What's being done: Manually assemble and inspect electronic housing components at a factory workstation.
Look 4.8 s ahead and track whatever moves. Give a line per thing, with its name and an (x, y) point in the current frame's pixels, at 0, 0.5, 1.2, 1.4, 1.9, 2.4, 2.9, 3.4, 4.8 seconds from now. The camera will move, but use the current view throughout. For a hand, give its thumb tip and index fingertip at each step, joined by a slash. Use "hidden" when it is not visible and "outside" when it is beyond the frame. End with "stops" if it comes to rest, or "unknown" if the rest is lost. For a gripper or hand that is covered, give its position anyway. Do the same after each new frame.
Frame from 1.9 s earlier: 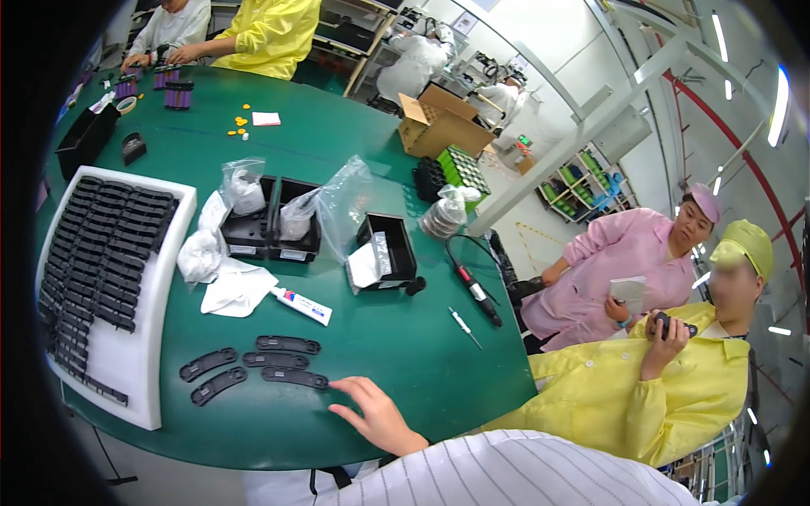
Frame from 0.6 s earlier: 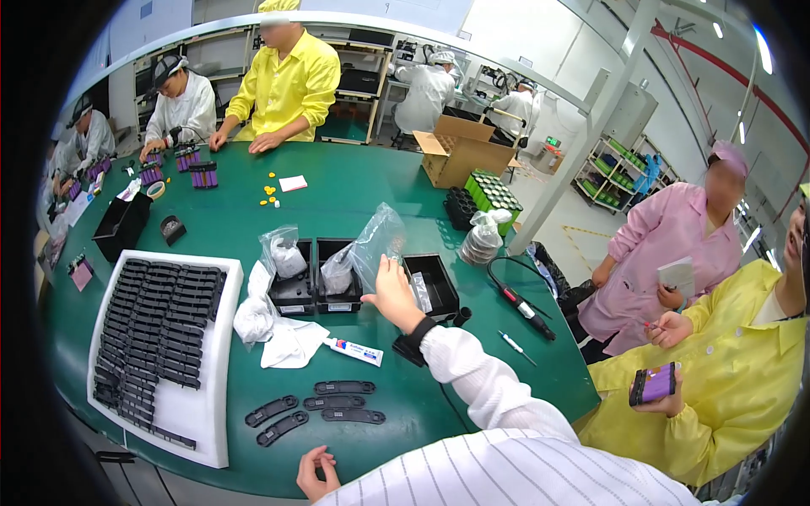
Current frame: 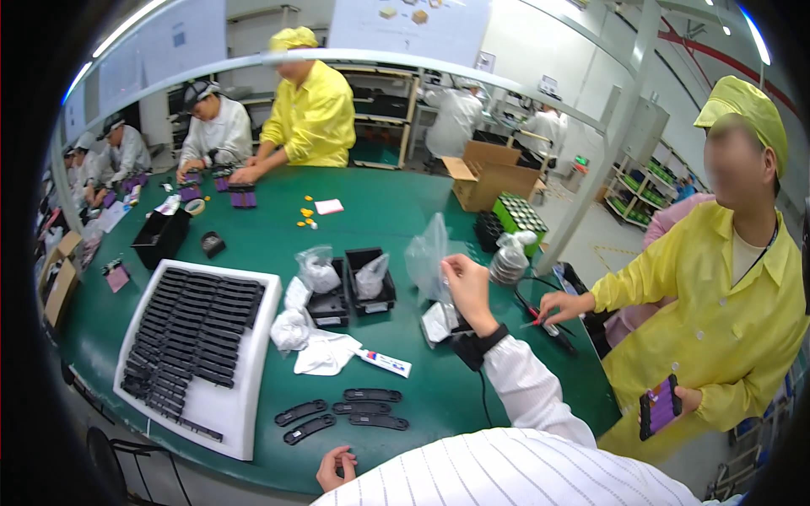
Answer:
large clear zip bag: (432, 257) (435, 310) (427, 275) (420, 279) (429, 283) (426, 283) (432, 278) (445, 277) (444, 275)
left hand: (344, 456)/(344, 449) (350, 403)/(343, 383) (364, 317)/(364, 305) (361, 318)/(361, 307) (379, 320)/(376, 304) (383, 318)/(376, 301) (395, 311)/(388, 289) (409, 304)/(408, 280) (400, 297)/(401, 280)
right hand: (443, 263)/(445, 264) (461, 300)/(462, 293) (470, 284)/(471, 268) (463, 288)/(463, 275) (449, 292)/(451, 289) (446, 297)/(449, 290) (452, 295)/(455, 295) stops

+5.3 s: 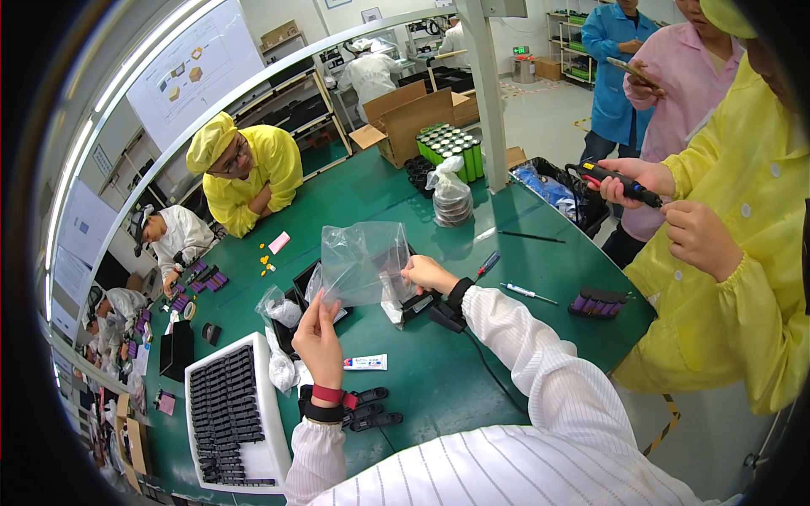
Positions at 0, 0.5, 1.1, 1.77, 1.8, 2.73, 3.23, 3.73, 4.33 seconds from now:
large clear zip bag: (364, 263) (361, 263) (365, 258) (363, 251) (355, 256) (410, 460) (389, 443) (383, 448) (376, 443)
right hand: (401, 272)/(406, 276) (397, 275)/(404, 276) (403, 264)/(404, 262) (407, 256)/(416, 256) (403, 259)/(412, 258) (364, 411)/(360, 398) (360, 393)/(364, 376) (382, 420)/(389, 419) (400, 404)/(391, 401)

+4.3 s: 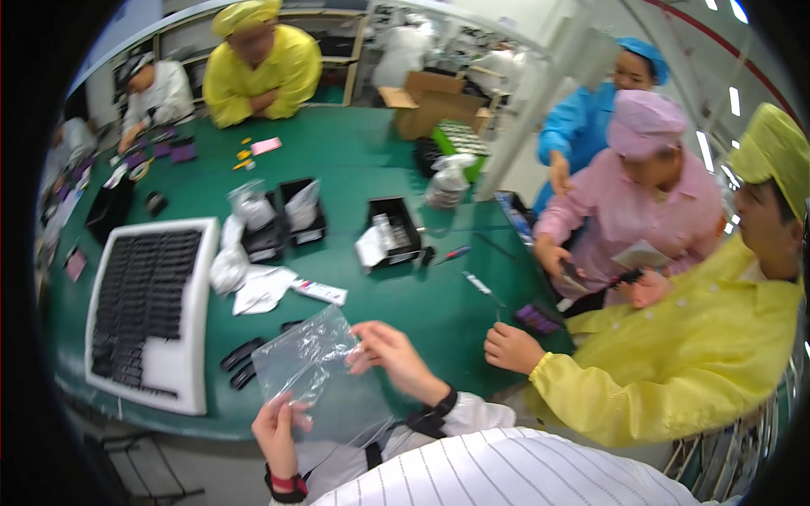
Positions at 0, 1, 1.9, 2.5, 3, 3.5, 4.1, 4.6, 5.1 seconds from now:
large clear zip bag: (319, 376) (332, 388) (342, 400) (335, 383) (333, 330) (345, 223) (334, 232) (344, 259) (344, 259)
black parts bin: (302, 211) (302, 211) (302, 211) (302, 211) (302, 211) (302, 211) (302, 211) (303, 232) (300, 230)
left hand: (284, 404)/(289, 394) (300, 410)/(298, 397) (295, 405)/(295, 381) (295, 398)/(298, 390) (283, 381)/(282, 369) (287, 395)/(289, 390) stops
right hand: (364, 338)/(351, 334) (352, 354)/(348, 348) (371, 386)/(361, 391) (363, 373)/(351, 370) (384, 324)/(378, 318) (370, 254)/(361, 234) (325, 223)/(328, 204) (326, 251)/(331, 229) (275, 251)/(272, 240)

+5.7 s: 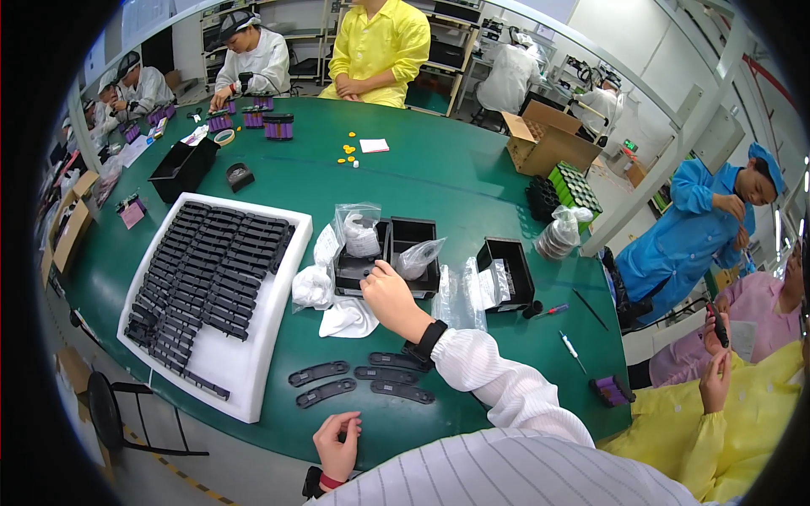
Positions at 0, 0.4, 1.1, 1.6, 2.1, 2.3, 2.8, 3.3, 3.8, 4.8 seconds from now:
small bag of white parts: (489, 285) (489, 285) (489, 285) (489, 285) (489, 285) (489, 285) (480, 277) (514, 244) (495, 253) (498, 251)
right hand: (372, 294)/(370, 287) (339, 315)/(332, 304) (441, 290)/(438, 275) (487, 294)/(488, 288) (482, 306)/(488, 288) (481, 308)/(491, 290) (474, 283)/(476, 283) (522, 240)/(521, 237) (506, 252)/(505, 239) (460, 276)/(474, 274)

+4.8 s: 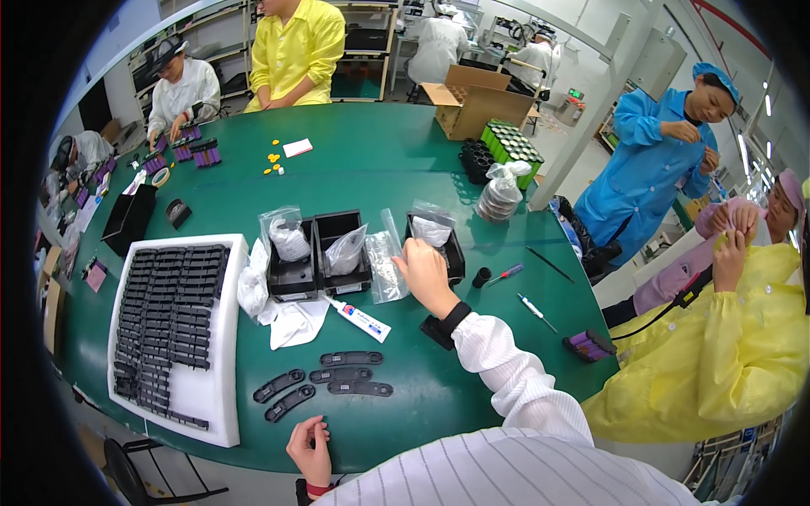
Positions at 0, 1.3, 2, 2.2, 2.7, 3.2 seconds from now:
white wiping cloth: (296, 323) (289, 329) (249, 351) stops
curved black plastic housing: (290, 402) (290, 402) (290, 402) (290, 402) (292, 399) (283, 386)
left hand: (317, 425)/(320, 420) (325, 426)/(327, 419) (328, 426)/(330, 419) (323, 428)/(315, 416) (294, 412)/(260, 391) (283, 408)/(252, 388)
right hand: (395, 260)/(409, 255) (303, 334)/(296, 324) (305, 349)/(288, 325) (367, 380)/(346, 337) (365, 391)/(356, 347) (373, 394)/(372, 349)

